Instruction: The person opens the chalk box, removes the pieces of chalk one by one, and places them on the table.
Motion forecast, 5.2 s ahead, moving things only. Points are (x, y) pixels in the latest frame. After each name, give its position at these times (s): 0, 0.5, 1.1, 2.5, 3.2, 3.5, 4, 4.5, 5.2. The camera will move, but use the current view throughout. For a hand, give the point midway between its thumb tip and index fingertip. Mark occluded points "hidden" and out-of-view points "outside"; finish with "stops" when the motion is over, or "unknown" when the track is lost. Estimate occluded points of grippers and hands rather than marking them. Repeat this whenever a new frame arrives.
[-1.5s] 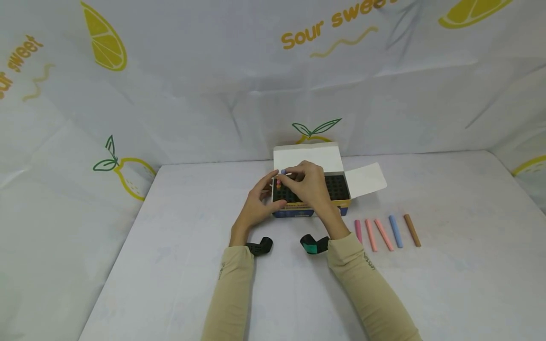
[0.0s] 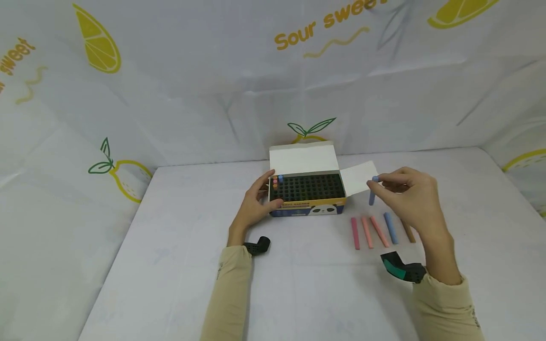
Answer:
darker blue chalk stick: (374, 190) (409, 206) (426, 227) (423, 226) stops
right hand: (380, 184) (416, 200) (432, 218) (423, 214) (422, 213) (421, 210) (419, 197) (394, 171) (312, 178)

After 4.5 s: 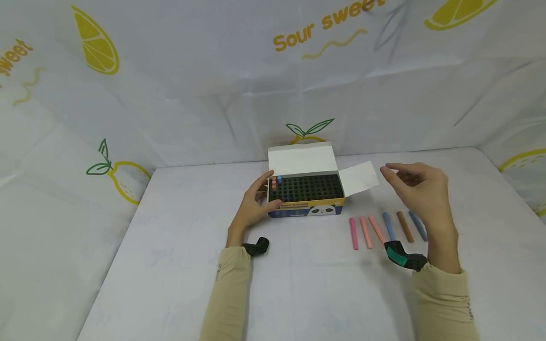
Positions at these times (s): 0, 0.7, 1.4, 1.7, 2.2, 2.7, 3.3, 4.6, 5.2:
light blue chalk stick: (280, 179) (280, 179) (280, 179) (279, 178) (279, 178) (278, 174) (277, 173) (295, 179) (315, 185)
right hand: (393, 171) (311, 179) (283, 181) (284, 179) (284, 180) (283, 174) (281, 172) (300, 173) (319, 180)

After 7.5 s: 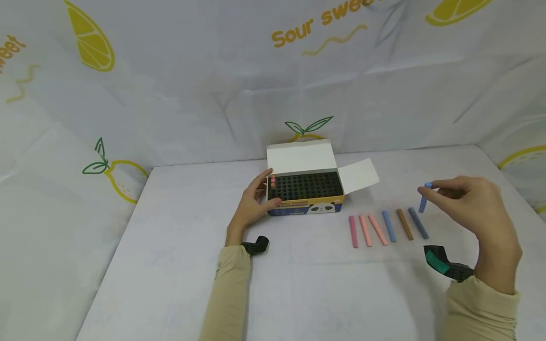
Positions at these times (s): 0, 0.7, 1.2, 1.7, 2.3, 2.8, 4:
light blue chalk stick: (425, 197) (443, 219) (440, 220) (433, 217) (433, 220) stops
right hand: (436, 191) (453, 213) (449, 211) (437, 205) (431, 211) (434, 208) (429, 179)

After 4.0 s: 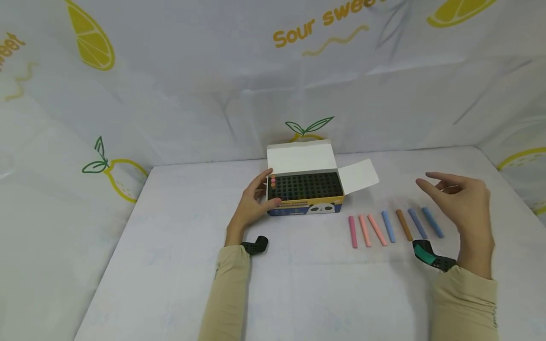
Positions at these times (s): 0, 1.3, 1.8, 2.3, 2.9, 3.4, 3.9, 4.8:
brown chalk stick: (273, 185) (273, 185) (273, 185) (273, 184) (272, 179) (272, 178) (283, 176) (337, 183)
right hand: (428, 180) (285, 176) (279, 187) (278, 186) (275, 180) (276, 171) (287, 170) (344, 178)

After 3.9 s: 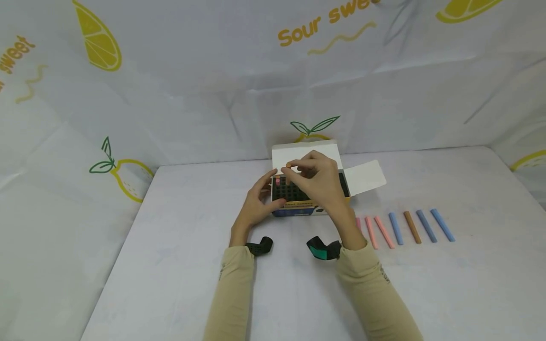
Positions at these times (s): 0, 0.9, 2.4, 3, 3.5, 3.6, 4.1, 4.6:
brown chalk stick: (288, 176) (344, 183) (466, 222) (457, 220) (455, 222) stops
right hand: (292, 170) (350, 178) (479, 213) (464, 206) (458, 208) (458, 209) (458, 210) (459, 203)

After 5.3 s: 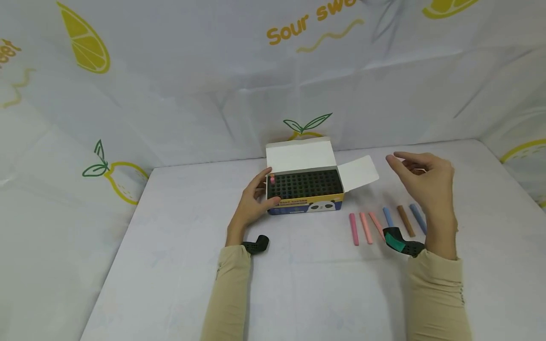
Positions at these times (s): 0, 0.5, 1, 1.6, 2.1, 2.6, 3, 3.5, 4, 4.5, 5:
pink chalk stick: (272, 180) (272, 180) (272, 180) (272, 179) (272, 178) (271, 176) (271, 177) (271, 177) (270, 171) (274, 169) (308, 167)
right hand: (402, 159) (333, 154) (281, 176) (276, 181) (276, 178) (275, 177) (276, 178) (276, 179) (274, 169) (282, 163) (316, 163)

